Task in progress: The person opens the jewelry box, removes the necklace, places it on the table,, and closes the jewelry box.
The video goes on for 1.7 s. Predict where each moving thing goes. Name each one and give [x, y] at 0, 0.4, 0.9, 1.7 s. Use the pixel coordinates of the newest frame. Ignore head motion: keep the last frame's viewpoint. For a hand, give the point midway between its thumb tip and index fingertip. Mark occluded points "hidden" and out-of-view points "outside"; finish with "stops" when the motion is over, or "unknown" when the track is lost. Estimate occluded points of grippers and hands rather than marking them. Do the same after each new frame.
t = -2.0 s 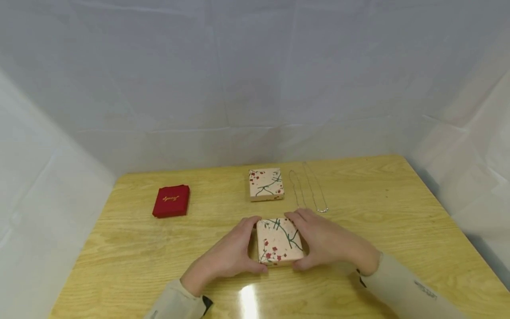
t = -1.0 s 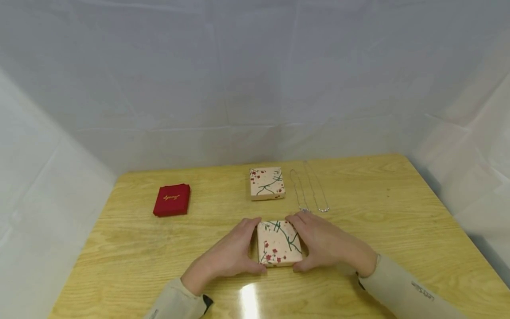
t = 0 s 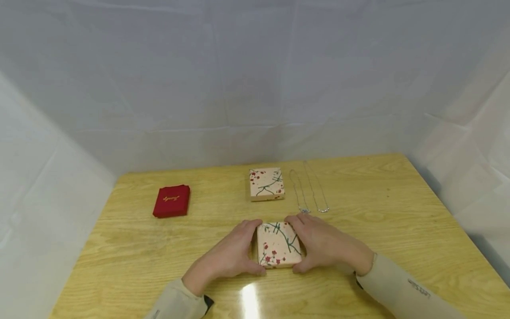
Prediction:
cream floral jewelry box: [279, 245] [279, 244] [277, 239] [261, 227]
left hand: [258, 241] [258, 242] [259, 237] [244, 226]
right hand: [280, 243] [280, 242] [278, 238] [281, 226]

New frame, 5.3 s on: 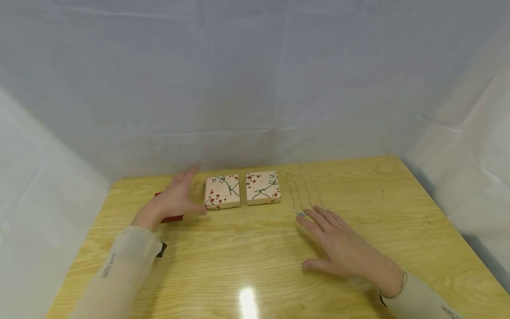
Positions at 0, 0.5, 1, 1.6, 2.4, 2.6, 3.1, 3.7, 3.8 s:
red box lid with gold lettering: [169, 209] [169, 209] [169, 209] [171, 204] [172, 201] [175, 199] [183, 201] [197, 205] hidden
left hand: [199, 186] [187, 191] [173, 201] [162, 204] [164, 203] [166, 202] [175, 202] [189, 205] unknown

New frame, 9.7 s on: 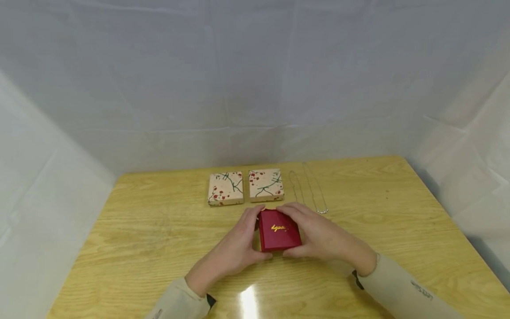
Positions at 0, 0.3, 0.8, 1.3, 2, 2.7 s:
red box lid with gold lettering: [280, 229] [280, 228] [283, 226] [295, 223] [323, 223] [352, 230]
right hand: [272, 228] [273, 227] [276, 226] [286, 222] [314, 219] [340, 228]

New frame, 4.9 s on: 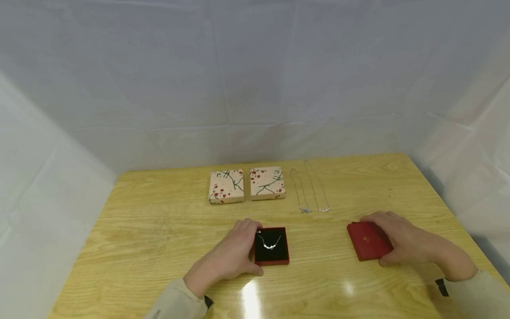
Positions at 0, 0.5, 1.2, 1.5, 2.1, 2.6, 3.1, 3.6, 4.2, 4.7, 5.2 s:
right hand: [359, 239] [354, 235] [330, 220] [313, 218] [284, 228] [274, 233] [277, 235] [277, 233] [277, 234] [276, 232] [276, 229]

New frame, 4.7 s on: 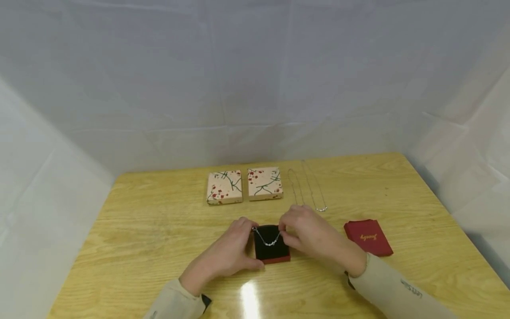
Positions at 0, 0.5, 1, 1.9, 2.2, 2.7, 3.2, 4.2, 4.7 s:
black foam insert: [271, 241] [271, 240] [272, 236] [272, 232] stops
silver necklace: [270, 243] [270, 241] [272, 237] [272, 233] [270, 231] [270, 229] [269, 230] [269, 228] [267, 224]
left hand: [255, 243] [256, 243] [256, 233] [257, 230] [256, 228] stops
right hand: [274, 232] [274, 229] [276, 226] [276, 223] [274, 220] [268, 226] [265, 228] [266, 228] [265, 224]

